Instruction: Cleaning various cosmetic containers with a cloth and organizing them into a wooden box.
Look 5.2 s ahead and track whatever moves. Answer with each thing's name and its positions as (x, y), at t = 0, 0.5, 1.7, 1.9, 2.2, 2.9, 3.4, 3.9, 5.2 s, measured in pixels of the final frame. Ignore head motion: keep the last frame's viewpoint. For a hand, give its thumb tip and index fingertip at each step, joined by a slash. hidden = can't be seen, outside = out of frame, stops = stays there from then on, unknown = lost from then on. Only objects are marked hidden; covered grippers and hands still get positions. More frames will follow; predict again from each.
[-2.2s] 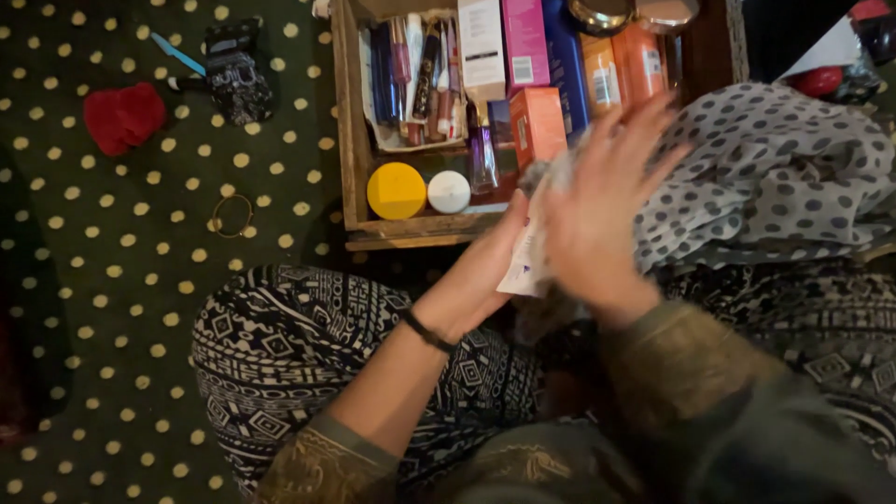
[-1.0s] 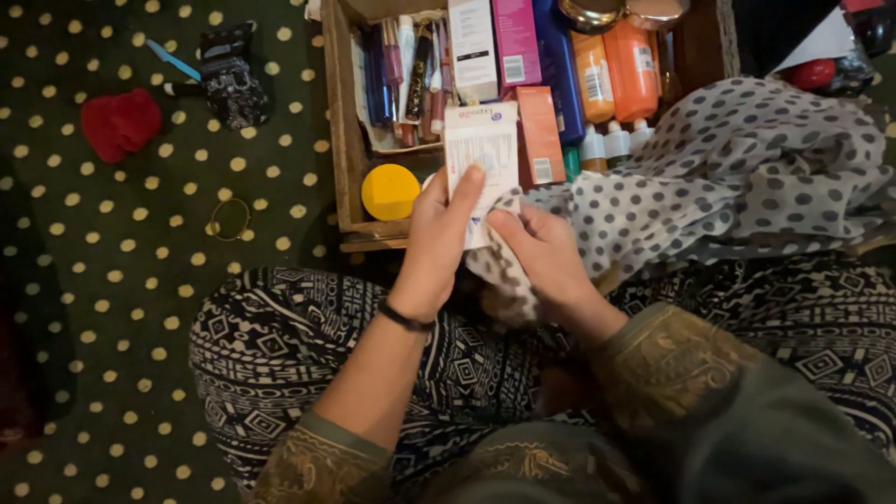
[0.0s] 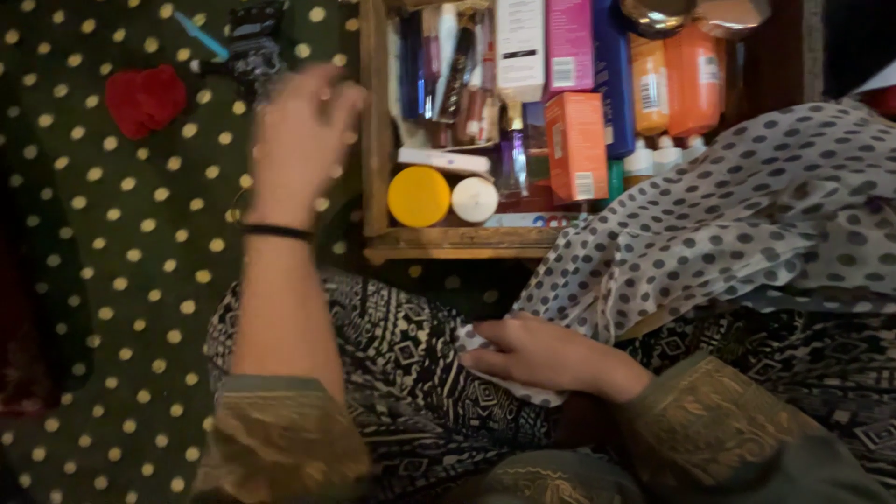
grey polka-dot cloth: (714, 217) (705, 231) (712, 236) (712, 237) (690, 258) (736, 229) stops
thin gold bangle: (265, 204) (273, 199) (443, 130) (415, 132) stops
black printed plastic packet: (258, 49) (258, 49) (258, 49) (258, 49) (258, 49) (305, 54) (558, 207) (556, 205) (442, 173)
left hand: (354, 97)/(344, 81) (262, 216)/(259, 221) (395, 120)/(414, 132) (424, 91)/(413, 92) (244, 83)/(239, 86) (303, 37)/(299, 36) (550, 188)/(523, 134) (532, 181)/(542, 173) (425, 154)/(426, 151)
right hand: (463, 356)/(503, 365) (469, 363)/(518, 380) (474, 362)/(516, 368) (473, 366)/(514, 370) (472, 363)/(500, 379) (493, 273)/(494, 239) (544, 205)/(544, 182) (568, 185)/(549, 190) (463, 174)/(465, 166)

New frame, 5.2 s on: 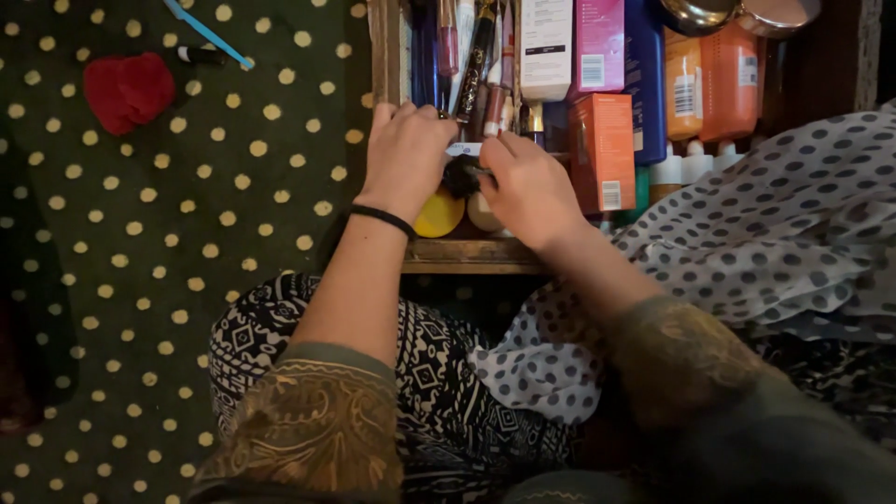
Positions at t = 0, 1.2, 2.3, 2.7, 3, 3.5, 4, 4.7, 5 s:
red teddy bear: (127, 92) (127, 92) (304, 20) (571, 158) (563, 146) (557, 150) (560, 161) stops
thin blue plastic razor: (207, 32) (207, 32) (207, 32) (207, 32) (207, 32) (207, 32) (207, 32) (197, 20) outside
small black tube with white tip: (202, 56) (202, 56) (202, 56) (202, 56) (202, 56) (202, 56) (202, 56) (210, 3) outside
left hand: (441, 152)/(442, 149) (377, 98)/(370, 88) (306, 40)/outside (560, 151)/(550, 93) (452, 68)/(447, 51) (253, 11)/(269, 5) (169, 122)/(174, 126) (235, 35)/(224, 58) outside
right hand: (484, 176)/(488, 167) (488, 236)/(494, 225) (453, 261)/(468, 247) (570, 178)/(600, 153) (548, 179)/(586, 165) (548, 167)/(597, 159) (560, 165)/(603, 106) (589, 151)/(608, 94) (578, 143)/(608, 90)

